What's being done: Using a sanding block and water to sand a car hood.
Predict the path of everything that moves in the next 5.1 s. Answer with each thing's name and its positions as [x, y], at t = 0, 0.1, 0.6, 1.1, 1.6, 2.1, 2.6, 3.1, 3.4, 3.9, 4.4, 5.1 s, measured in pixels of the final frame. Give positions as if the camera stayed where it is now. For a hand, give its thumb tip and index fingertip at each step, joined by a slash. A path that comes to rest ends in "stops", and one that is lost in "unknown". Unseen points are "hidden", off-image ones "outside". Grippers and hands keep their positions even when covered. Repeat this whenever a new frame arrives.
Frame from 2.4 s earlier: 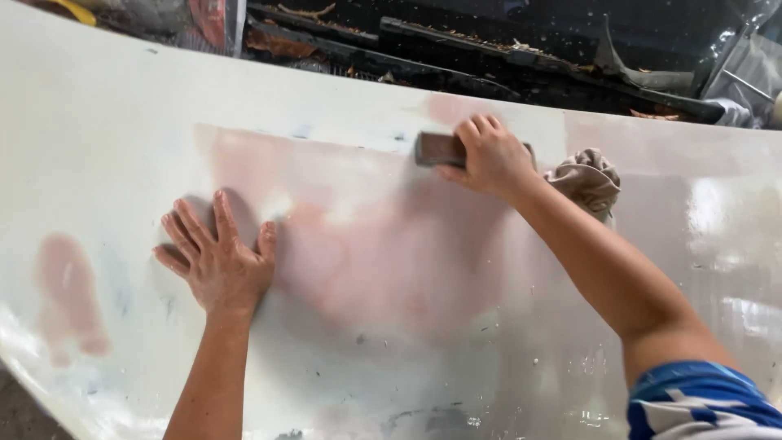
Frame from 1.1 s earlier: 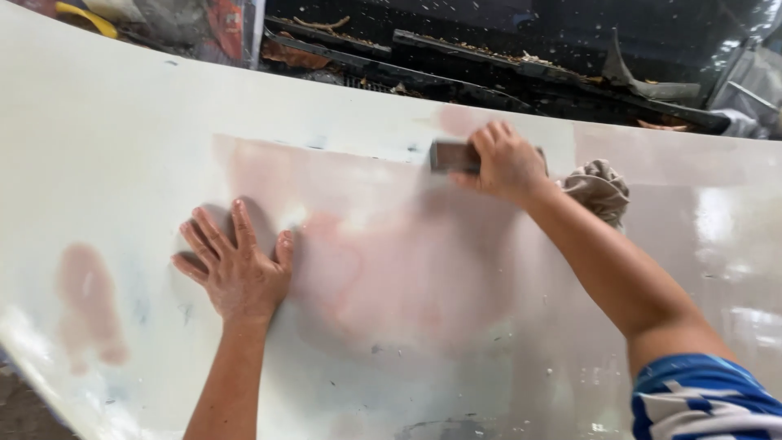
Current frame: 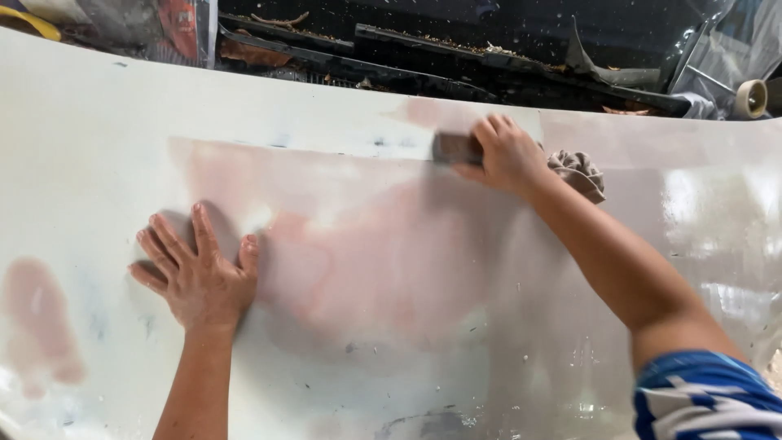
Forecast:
dark rectangular sanding block: [487, 150] [498, 157] [471, 127] [439, 94] [430, 132] [460, 154] [479, 142] [466, 93] [423, 188] [561, 311] stops
left hand: [250, 238]/[197, 206] [251, 237]/[196, 205] [251, 238]/[195, 207] [248, 239]/[193, 206] [247, 240]/[194, 208] [249, 240]/[192, 205] [253, 242]/[197, 208] [256, 239]/[197, 205] [251, 236]/[192, 202] [282, 202]/[211, 174] [465, 158]/[435, 119] [450, 160]/[421, 121]
right hand: [457, 160]/[484, 129] [462, 169]/[485, 137] [431, 142]/[460, 108] [400, 117]/[434, 84] [393, 152]/[421, 117] [421, 159]/[449, 123] [439, 147]/[469, 117] [423, 112]/[459, 82] [395, 202]/[419, 176] [606, 289]/[555, 279] [610, 302]/[560, 281] [604, 301]/[557, 284]

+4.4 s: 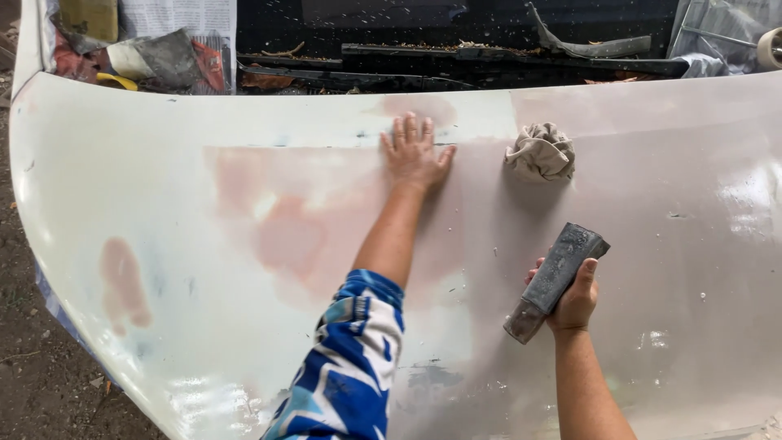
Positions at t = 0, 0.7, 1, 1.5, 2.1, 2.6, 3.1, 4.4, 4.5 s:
dark rectangular sanding block: [557, 282] [554, 283] [552, 284] [550, 286] [545, 285] [542, 286] [544, 282] stops
left hand: [451, 145]/[425, 117] [440, 150]/[413, 121] [440, 151]/[423, 126] [440, 150]/[425, 121] [437, 148]/[424, 118] [446, 144]/[426, 121] [444, 142]/[422, 121] [485, 138]/[465, 103] [458, 133]/[435, 101]

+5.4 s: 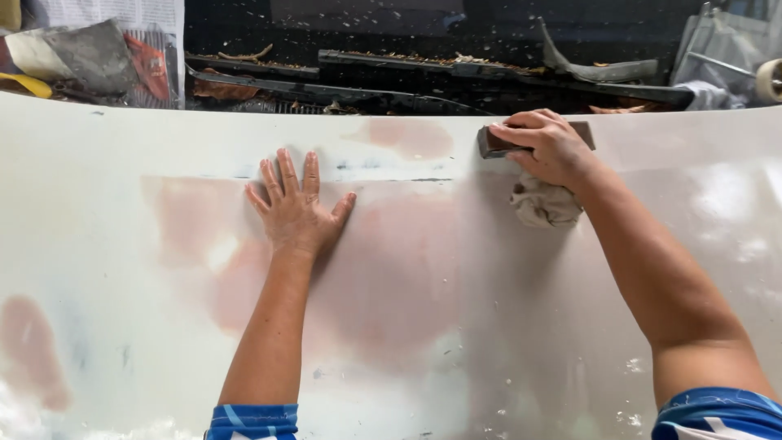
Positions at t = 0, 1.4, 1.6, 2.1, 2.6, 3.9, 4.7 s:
dark rectangular sanding block: [536, 138] [458, 126] [484, 127] [505, 124] [476, 114] [464, 126] [499, 141]
left hand: [351, 194]/[311, 153] [301, 226]/[272, 178] [297, 223]/[269, 176] [298, 224]/[270, 176] [253, 232]/[224, 185] stops
right hand: [504, 155]/[484, 126] [422, 137]/[408, 104] [447, 139]/[436, 111] [468, 137]/[454, 107] [438, 123]/[425, 92] [436, 143]/[420, 109] [476, 162]/[457, 131]

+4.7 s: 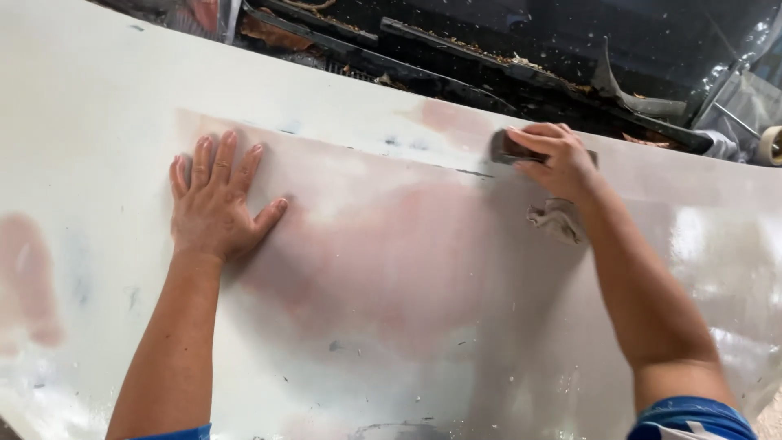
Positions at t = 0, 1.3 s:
dark rectangular sanding block: [542, 153] [526, 137]
right hand: [513, 167]/[503, 133] [497, 156]/[489, 116]

